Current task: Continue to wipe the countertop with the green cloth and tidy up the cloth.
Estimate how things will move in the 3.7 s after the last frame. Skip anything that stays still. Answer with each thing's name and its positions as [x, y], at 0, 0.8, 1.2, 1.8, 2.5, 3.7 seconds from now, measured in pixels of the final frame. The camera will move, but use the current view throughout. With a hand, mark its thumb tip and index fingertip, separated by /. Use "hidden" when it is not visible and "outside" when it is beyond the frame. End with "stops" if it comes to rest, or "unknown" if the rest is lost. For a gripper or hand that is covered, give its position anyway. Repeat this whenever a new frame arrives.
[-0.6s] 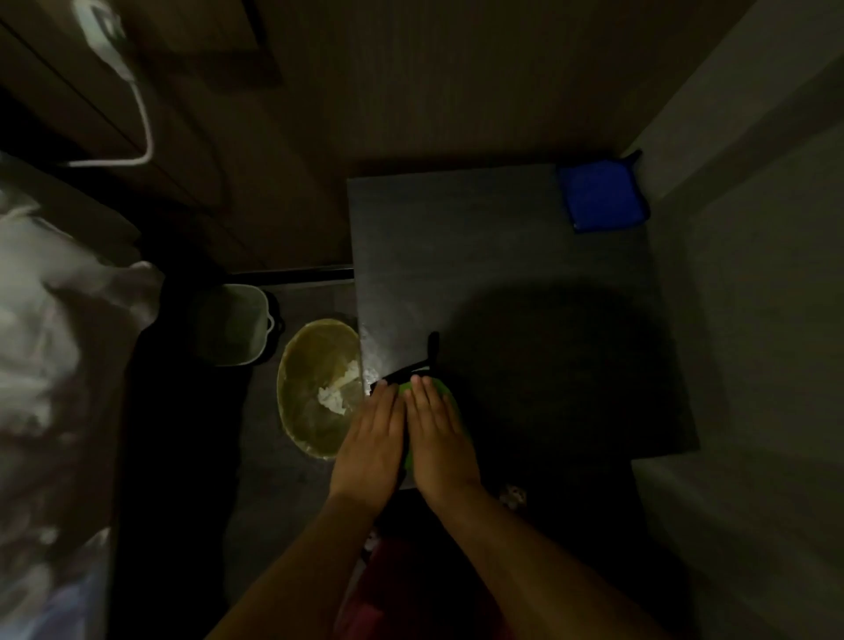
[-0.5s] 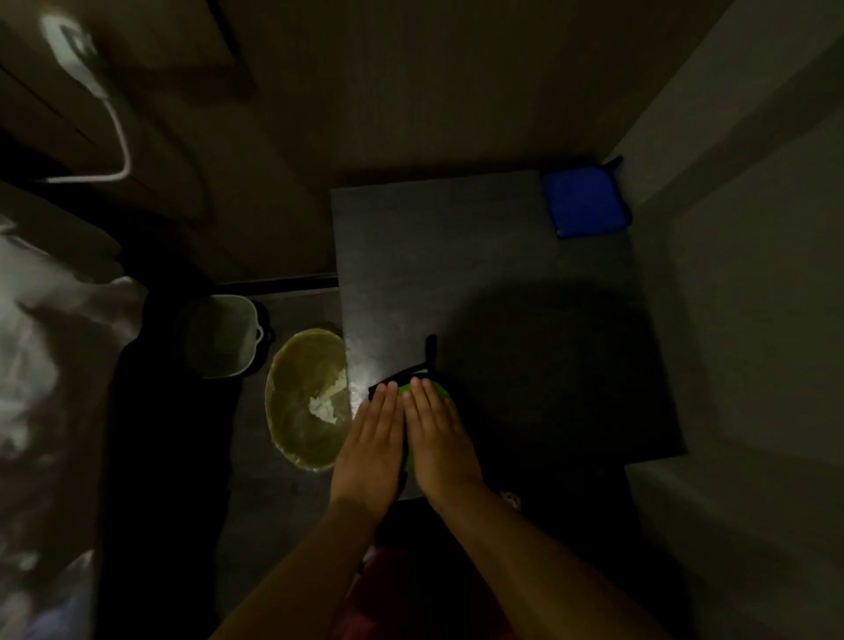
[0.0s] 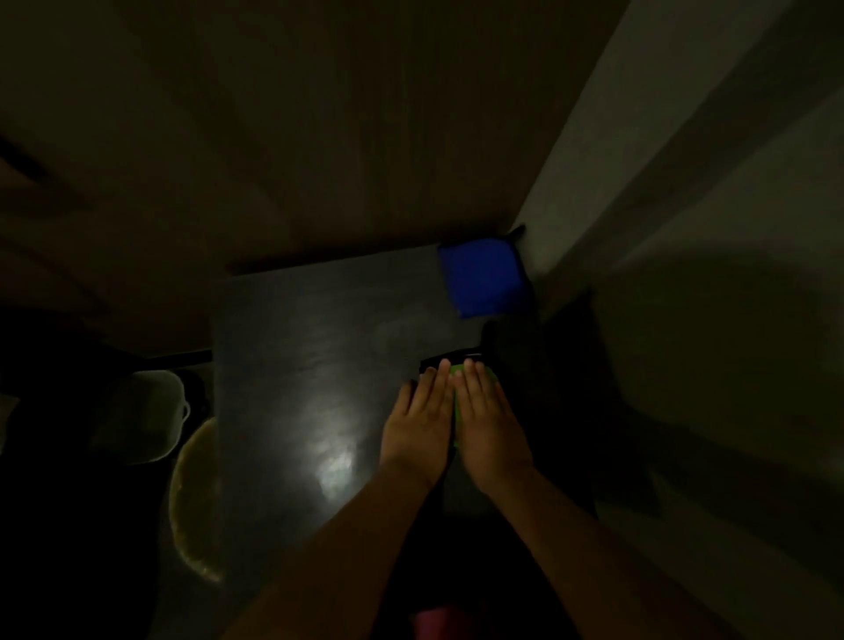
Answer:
green cloth with black trim: [456, 400] [504, 365] [521, 367] [483, 266] stops
left hand: [451, 415]/[454, 362] [475, 346]/[469, 349] [494, 348]/[486, 346] [449, 263]/[442, 253] [451, 284]/[457, 265] [459, 269]/[459, 274]
right hand: [464, 409]/[466, 364] [521, 344]/[543, 328] [543, 346]/[552, 334] [511, 247]/[522, 226] [525, 239]/[512, 212] [513, 254]/[522, 231]

